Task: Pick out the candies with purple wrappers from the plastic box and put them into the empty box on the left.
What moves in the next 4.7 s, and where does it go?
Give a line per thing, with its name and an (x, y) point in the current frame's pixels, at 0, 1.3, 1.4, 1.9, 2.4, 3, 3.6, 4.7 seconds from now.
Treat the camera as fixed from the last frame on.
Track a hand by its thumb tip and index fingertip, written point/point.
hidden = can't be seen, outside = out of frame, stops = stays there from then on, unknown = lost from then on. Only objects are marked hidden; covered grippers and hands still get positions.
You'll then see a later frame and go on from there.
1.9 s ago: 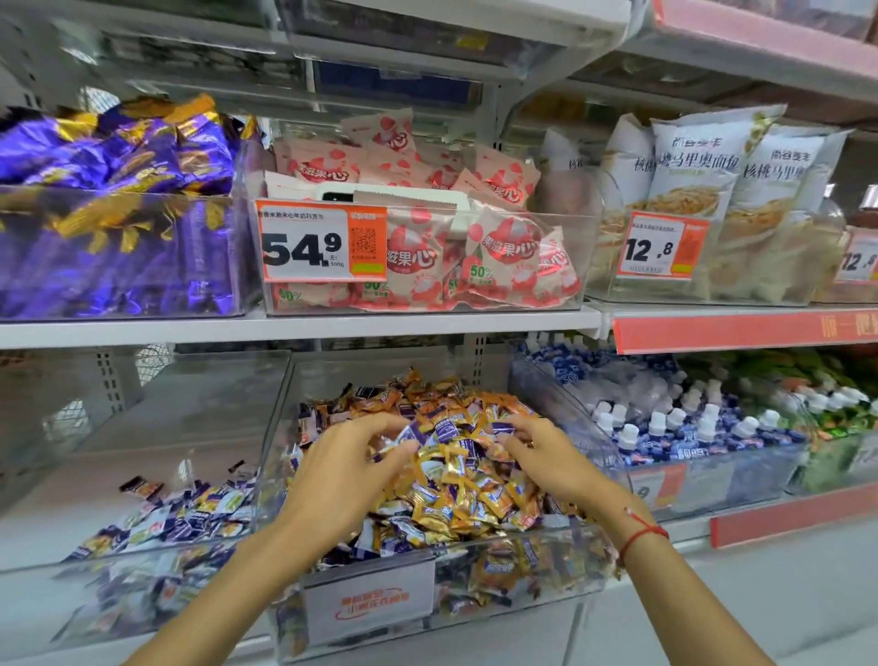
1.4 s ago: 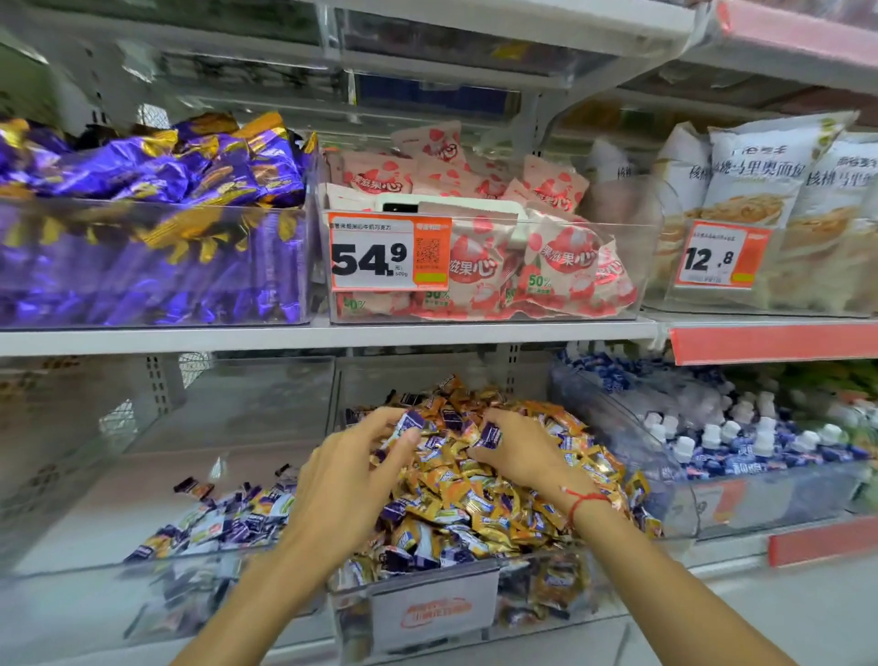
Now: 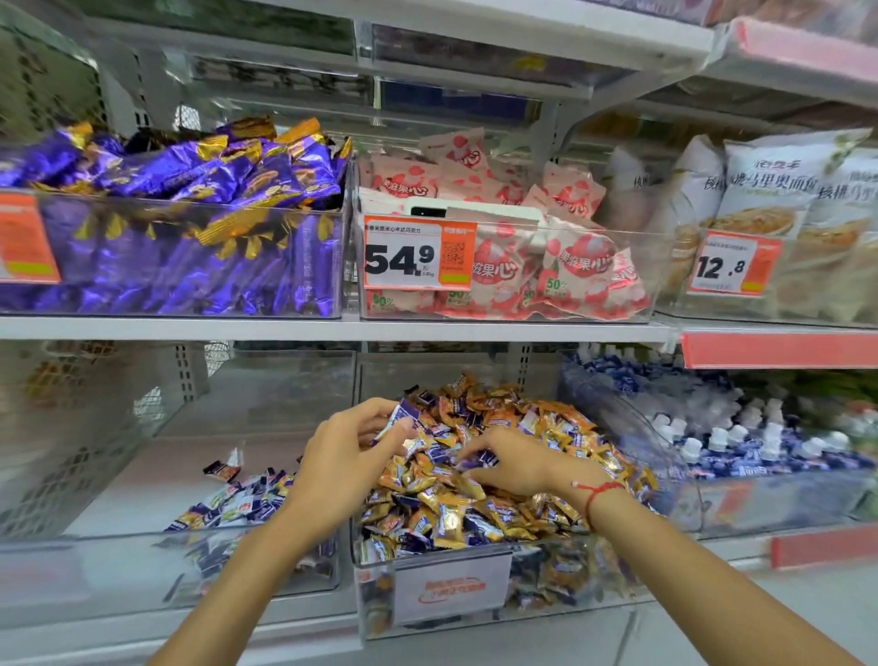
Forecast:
purple wrapped candy: hidden hidden hidden hidden hidden (431, 452) (397, 434) (321, 422)
purple wrapped candy: hidden hidden hidden hidden hidden (489, 468) (520, 419) (467, 415)
left hand: (409, 419)/(417, 420) (273, 437)/(276, 413) (303, 423)/(303, 402) (379, 445)/(362, 399) (410, 443)/(425, 412) (443, 452)/(447, 428) (420, 437)/(426, 420) (343, 424)/(353, 410)
right hand: (461, 470)/(454, 460) (313, 426)/(303, 391) (398, 398)/(383, 378) (375, 456)/(369, 427) (493, 467)/(473, 438) (475, 472)/(471, 449) (513, 410)/(495, 417) (449, 418)/(435, 407)

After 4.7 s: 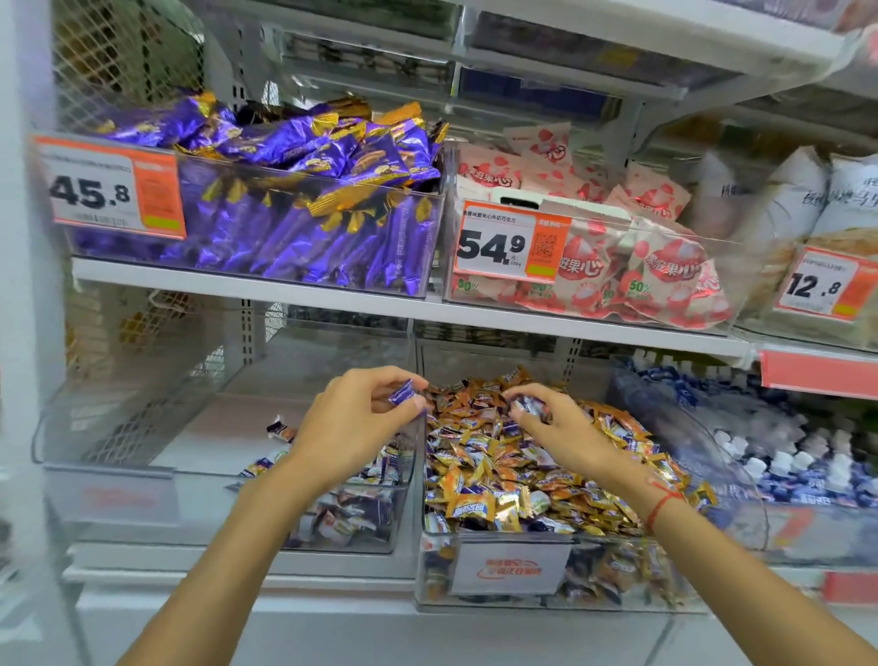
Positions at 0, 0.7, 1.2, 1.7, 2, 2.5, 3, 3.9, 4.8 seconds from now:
purple and white wrapped candy: hidden hidden hidden hidden (501, 418) (485, 421) (479, 420) (461, 421) hidden
purple and white wrapped candy: hidden hidden hidden hidden (586, 413) (601, 396) (581, 439) hidden hidden
left hand: (422, 399)/(431, 386) (452, 400)/(463, 372) (512, 436)/(515, 402) (511, 434)/(521, 425) (504, 411)/(512, 400) (485, 419)/(497, 409) (480, 420)/(491, 405) (462, 420)/(473, 403) (411, 382)/(432, 370)
right hand: (512, 406)/(498, 395) (528, 410)/(527, 381) (536, 448)/(528, 427) (567, 460)/(556, 435) (568, 408)/(556, 398) (603, 392)/(581, 384) (545, 442)/(547, 446) (527, 443)/(533, 438) (542, 435)/(527, 416)

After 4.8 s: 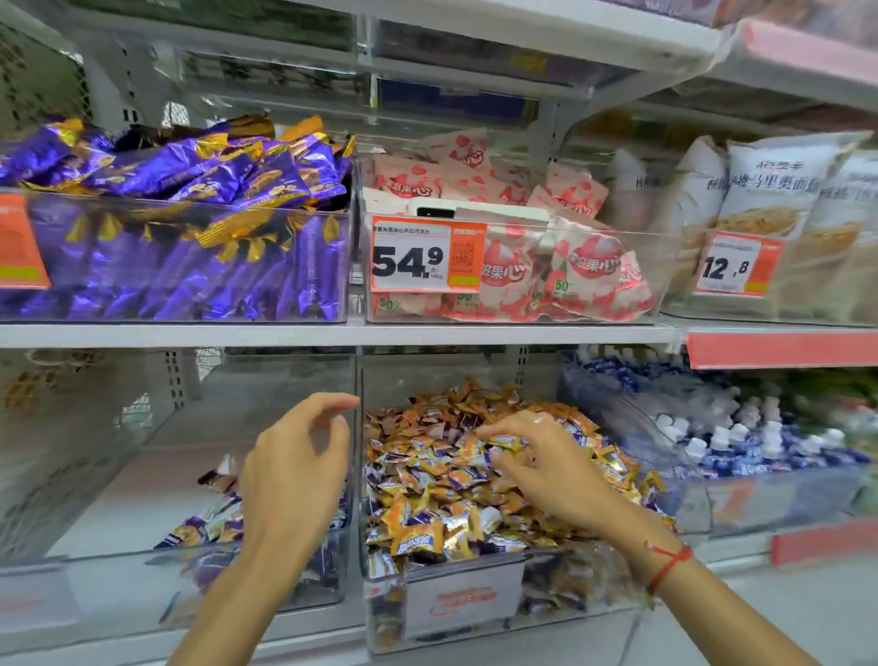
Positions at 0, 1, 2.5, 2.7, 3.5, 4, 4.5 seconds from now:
purple and white wrapped candy: hidden hidden (558, 436) (535, 455) (463, 415) hidden hidden
left hand: (340, 415)/(361, 399) (479, 464)/(490, 427) (476, 483)/(466, 474) (468, 477)/(472, 438) (378, 407)/(381, 391) (256, 442)/(264, 408) (496, 440)/(520, 425)
right hand: (489, 449)/(473, 430) (537, 437)/(506, 442) (542, 446)/(531, 453) (522, 478)/(533, 457) (440, 405)/(440, 414) (307, 468)/(304, 453) (625, 481)/(606, 451)

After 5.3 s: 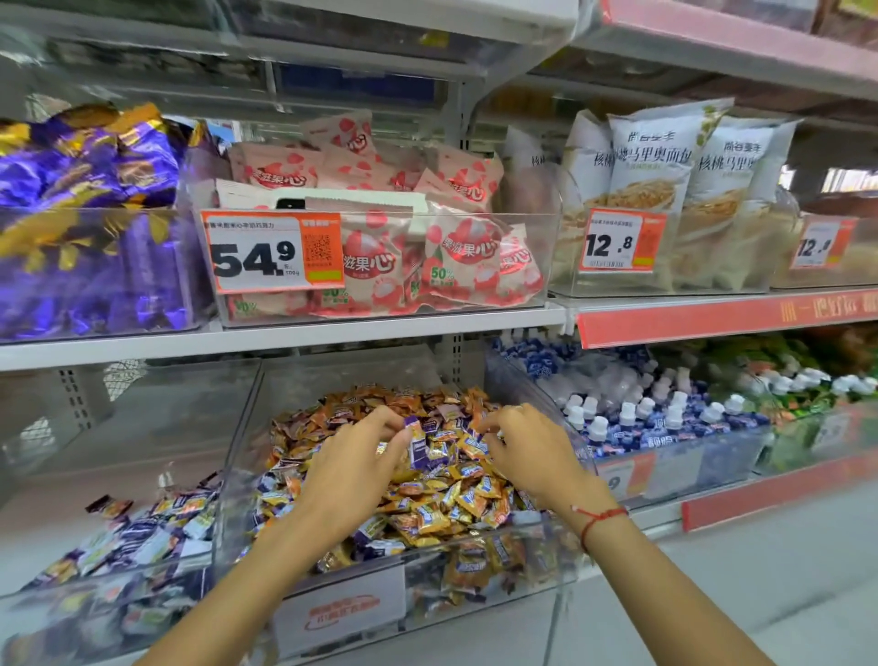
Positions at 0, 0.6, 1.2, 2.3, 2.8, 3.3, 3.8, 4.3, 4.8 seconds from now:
purple wrapped candy: (416, 442) (391, 441) (362, 441) hidden hidden hidden hidden hidden hidden
purple wrapped candy: hidden hidden hidden hidden hidden hidden (298, 453) (272, 439) (237, 454)
purple wrapped candy: hidden hidden hidden hidden hidden hidden hidden (375, 517) (357, 469)
left hand: (410, 424)/(411, 426) (400, 458)/(398, 456) (357, 450)/(357, 423) (233, 495)/(233, 433) (238, 486)/(234, 426) (242, 483)/(240, 427) (276, 450)/(282, 412) (270, 433)/(269, 405) (235, 441)/(254, 436)
right hand: (490, 426)/(476, 423) (450, 429)/(434, 434) (410, 441)/(407, 427) (271, 533)/(252, 497) (376, 443)/(373, 421) (286, 470)/(279, 447) (327, 448)/(324, 442) (370, 524)/(389, 490) (360, 461)/(355, 455)

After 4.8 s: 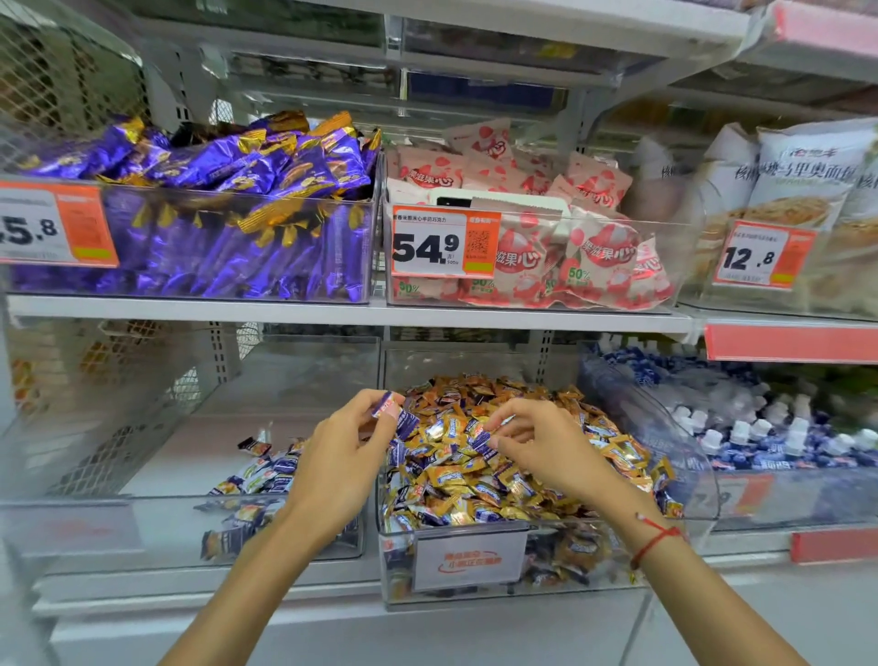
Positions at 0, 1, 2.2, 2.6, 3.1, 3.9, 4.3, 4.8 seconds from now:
purple wrapped candy: (395, 412) (375, 399) (348, 406) (279, 379) hidden hidden hidden hidden
purple wrapped candy: (483, 442) (405, 396) (469, 416) (339, 392) hidden hidden hidden hidden
left hand: (397, 400)/(406, 400) (401, 396)/(414, 392) (362, 399)/(363, 420) (283, 381)/(286, 367) (394, 430)/(391, 390) (419, 400)/(419, 379) (437, 409)/(441, 392) (426, 398)/(425, 388)
right hand: (486, 436)/(483, 430) (419, 397)/(409, 383) (456, 433)/(457, 406) (331, 403)/(324, 371) (439, 416)/(426, 411) (444, 403)/(439, 384) (441, 408)/(443, 387) (485, 494)/(523, 477)

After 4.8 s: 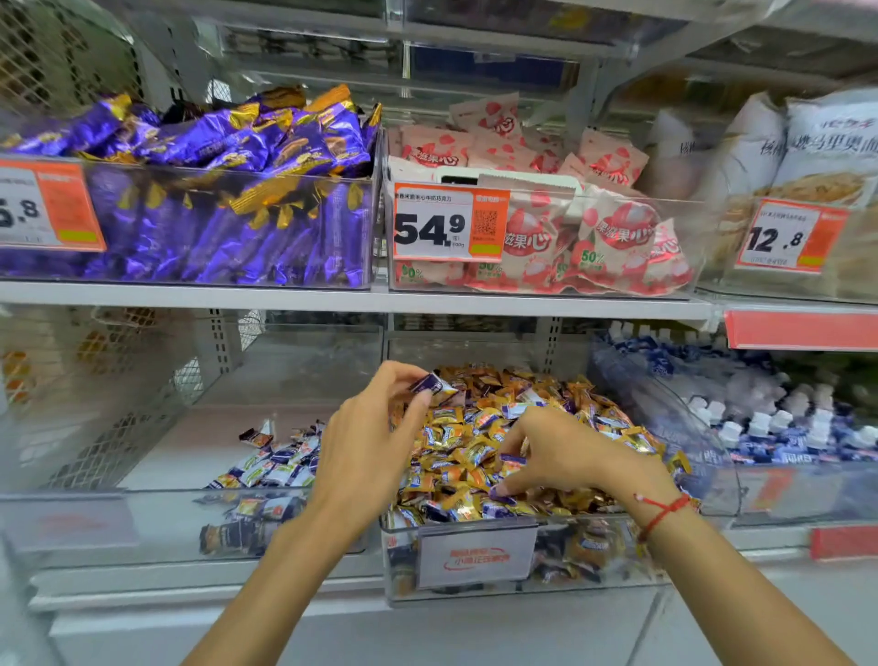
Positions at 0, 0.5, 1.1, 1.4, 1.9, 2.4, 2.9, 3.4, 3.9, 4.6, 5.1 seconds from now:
purple wrapped candy: (434, 386) (269, 379) hidden hidden hidden hidden hidden hidden hidden hidden hidden
purple wrapped candy: (502, 488) (341, 401) hidden hidden hidden hidden hidden hidden hidden hidden hidden
purple and white wrapped candy: hidden hidden hidden (517, 430) (474, 399) (438, 400) (441, 411) (441, 410) (464, 396) (377, 384) (392, 404)
purple and white wrapped candy: hidden hidden hidden hidden hidden hidden hidden hidden hidden (441, 497) (489, 411)
left hand: (430, 389)/(429, 378) (266, 381)/(272, 363) (414, 413)/(400, 366) (412, 419)/(414, 387) (478, 404)/(474, 380) (449, 400)/(456, 389) (453, 412)/(458, 397) (455, 411)/(456, 395) (458, 401)/(461, 376) (380, 384)/(370, 368) (392, 404)/(385, 384)
right hand: (492, 488)/(531, 471) (345, 397)/(345, 389) (530, 403)/(524, 380) (514, 434)/(516, 413) (515, 403)/(505, 390) (511, 418)/(507, 422) (516, 440)/(504, 422) (505, 422)/(521, 438) (470, 401)/(469, 400) (431, 504)/(421, 471) (472, 408)/(461, 392)

